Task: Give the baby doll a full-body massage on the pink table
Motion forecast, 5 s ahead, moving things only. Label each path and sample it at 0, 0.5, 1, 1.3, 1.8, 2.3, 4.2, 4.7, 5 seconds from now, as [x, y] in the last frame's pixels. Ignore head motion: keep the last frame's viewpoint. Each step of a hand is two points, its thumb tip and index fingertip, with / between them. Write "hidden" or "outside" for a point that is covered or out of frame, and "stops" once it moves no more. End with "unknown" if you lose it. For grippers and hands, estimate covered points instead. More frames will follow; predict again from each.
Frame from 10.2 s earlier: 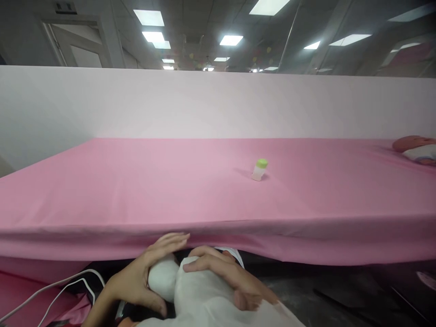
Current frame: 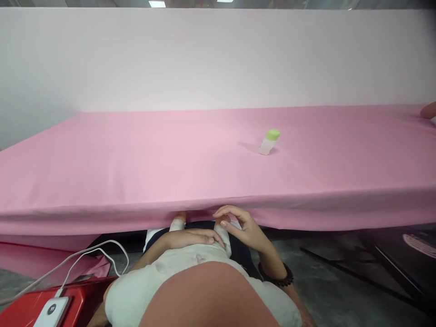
right hand: [224, 223]/[216, 219] [227, 223]/[218, 214] [216, 213]/[217, 210] [213, 214]/[213, 208] unknown

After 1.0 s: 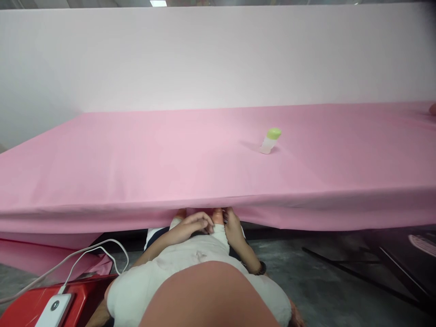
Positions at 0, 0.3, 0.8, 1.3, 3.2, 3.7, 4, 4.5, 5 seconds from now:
left hand: [211, 226]/[215, 226] [213, 225]/[213, 221] [215, 235]/[214, 215] [217, 238]/[220, 220] unknown

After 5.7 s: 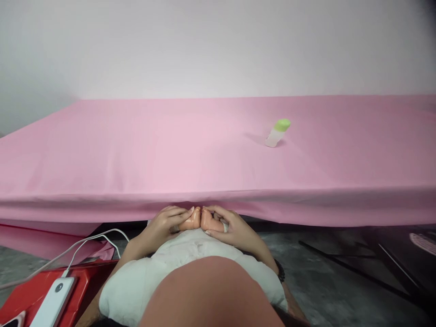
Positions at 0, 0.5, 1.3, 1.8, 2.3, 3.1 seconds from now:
left hand: [186, 229]/[197, 210] [188, 228]/[199, 210] [189, 216]/[199, 217] unknown
right hand: [206, 233]/[201, 211] [206, 233]/[200, 213] [201, 216]/[211, 226] unknown

